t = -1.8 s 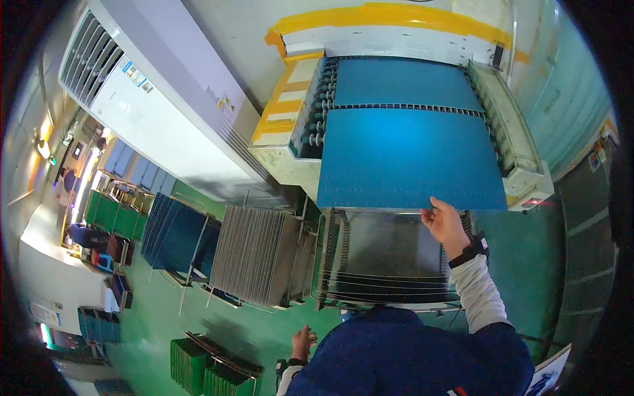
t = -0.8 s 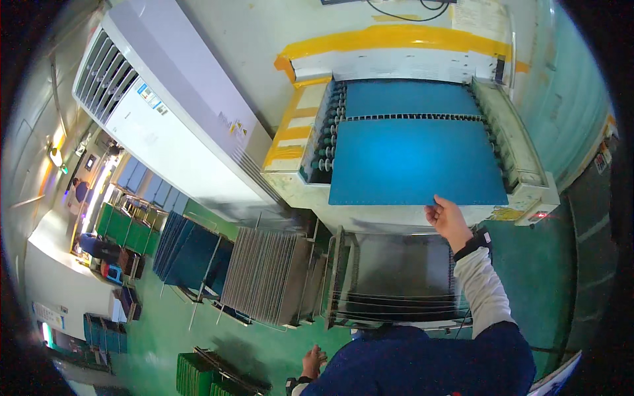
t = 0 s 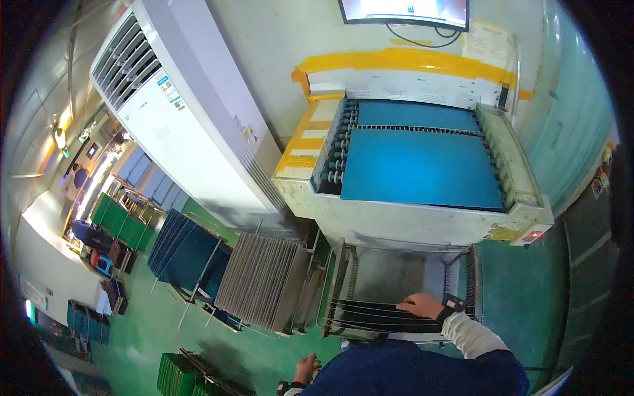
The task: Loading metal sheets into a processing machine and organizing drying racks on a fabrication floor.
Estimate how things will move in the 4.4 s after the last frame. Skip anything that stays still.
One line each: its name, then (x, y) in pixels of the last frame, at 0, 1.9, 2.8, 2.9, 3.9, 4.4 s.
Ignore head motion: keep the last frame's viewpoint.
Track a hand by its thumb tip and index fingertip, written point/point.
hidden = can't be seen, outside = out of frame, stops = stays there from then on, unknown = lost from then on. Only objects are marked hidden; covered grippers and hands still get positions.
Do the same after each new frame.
blue metal sheet: (384, 306) (425, 214) (423, 218) (426, 215) (430, 185) (427, 178)
left hand: (313, 354)/(317, 358) (329, 370)/(330, 369) (321, 367)/(319, 360) (321, 366)/(319, 359) (322, 369)/(320, 363) (326, 372)/(324, 368)
right hand: (400, 309)/(404, 306) (488, 253)/(486, 244) (436, 258)/(435, 262) (434, 256)/(432, 261) (431, 222)/(430, 227) (432, 214)/(431, 219)

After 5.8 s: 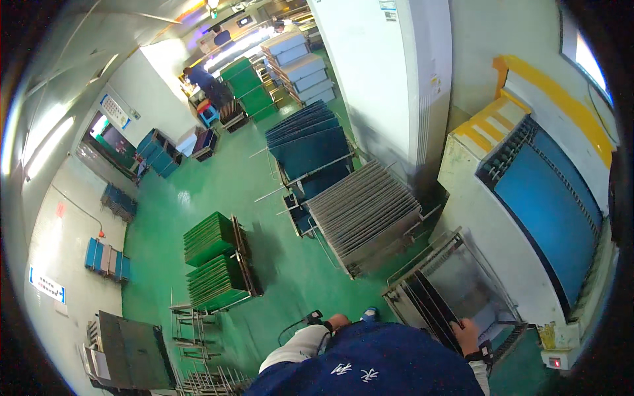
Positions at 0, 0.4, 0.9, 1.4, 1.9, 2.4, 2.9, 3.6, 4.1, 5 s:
blue metal sheet: (436, 302) (436, 302) (454, 305) (546, 260) (541, 268) (553, 265) (557, 253) (560, 242) (562, 236) (553, 208)
blue metal sheet: (426, 308) (426, 308) (426, 308) (426, 308) (426, 308) (426, 308) (426, 308) (426, 308) (426, 308) (449, 314)
left hand: (350, 325)/(345, 326) (352, 326)/(348, 326) (352, 325)/(349, 325) (347, 323)/(348, 319) (345, 318)/(344, 314) (341, 317)/(341, 311) (340, 319)/(340, 314) (342, 319)/(342, 314) (340, 320)/(343, 319) outside
right hand: (454, 325)/(457, 324) (456, 329)/(461, 328) (488, 337)/(497, 329) (533, 334)/(542, 323) (520, 315)/(518, 315) (519, 305)/(516, 307) (526, 288)/(522, 291) (534, 278)/(530, 281) (537, 271)/(532, 272) (450, 329)/(451, 329)

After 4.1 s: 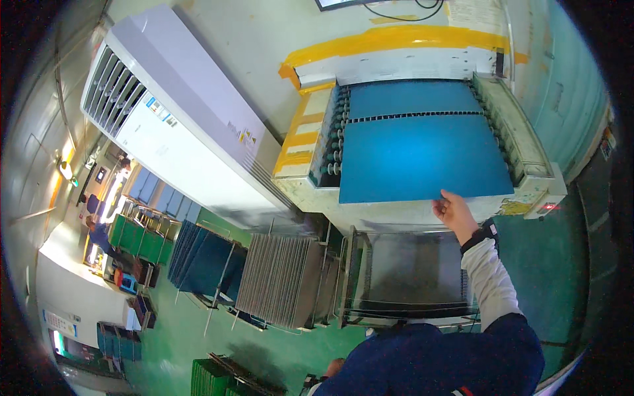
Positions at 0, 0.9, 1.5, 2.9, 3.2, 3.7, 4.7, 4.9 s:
blue metal sheet: (424, 156) (425, 90) stops
blue metal sheet: (411, 305) (396, 304) (386, 295) (397, 282) (392, 284) (389, 291) (436, 204) (449, 173)
left hand: (346, 359)/(348, 356) outside outside outside outside outside outside outside
right hand: (443, 190)/(440, 194) (416, 299)/(420, 296) (411, 297)/(418, 291) (429, 280)/(433, 271) (431, 283)/(433, 275) (428, 290)/(430, 286) (487, 229)/(488, 221) (495, 202)/(494, 196)

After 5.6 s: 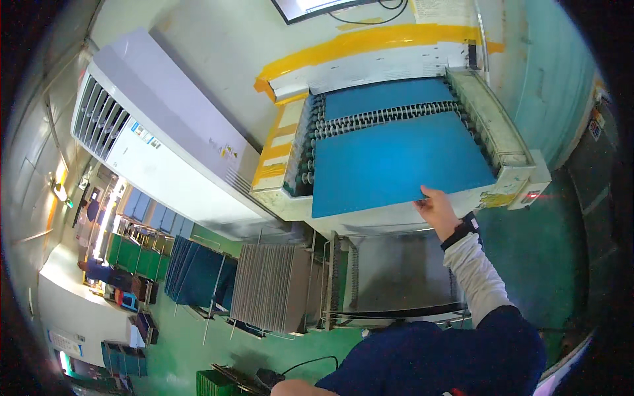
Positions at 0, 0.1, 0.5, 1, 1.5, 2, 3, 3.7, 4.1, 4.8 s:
blue metal sheet: (398, 163) (402, 161) (373, 105) stops
blue metal sheet: (396, 313) (396, 313) (396, 313) (396, 313) (375, 314) (375, 313) (382, 308) (388, 209) (396, 194) (391, 170)
right hand: (424, 186)/(424, 187) (425, 182)/(424, 185) (412, 190)/(405, 199) (391, 243)/(389, 251) (400, 313)/(402, 307) (406, 308)/(408, 306) (418, 303)/(420, 300) (439, 233)/(440, 231) (428, 222)/(426, 223) (416, 201)/(413, 207)

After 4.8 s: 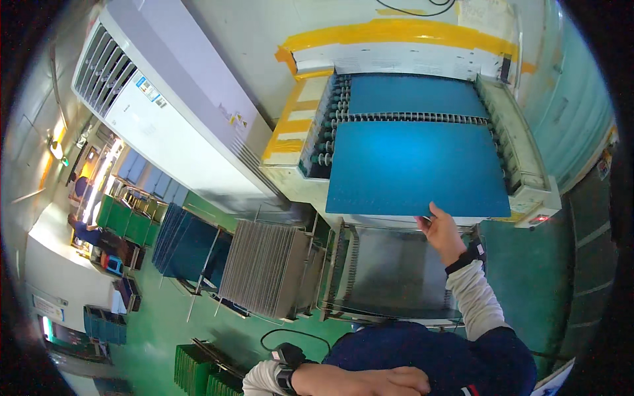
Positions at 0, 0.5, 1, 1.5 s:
blue metal sheet: (416, 167) (416, 158) (417, 152) (411, 149)
right hand: (434, 203)/(430, 208) (430, 191)/(426, 196) (429, 187)/(422, 196) (407, 227)/(403, 237)

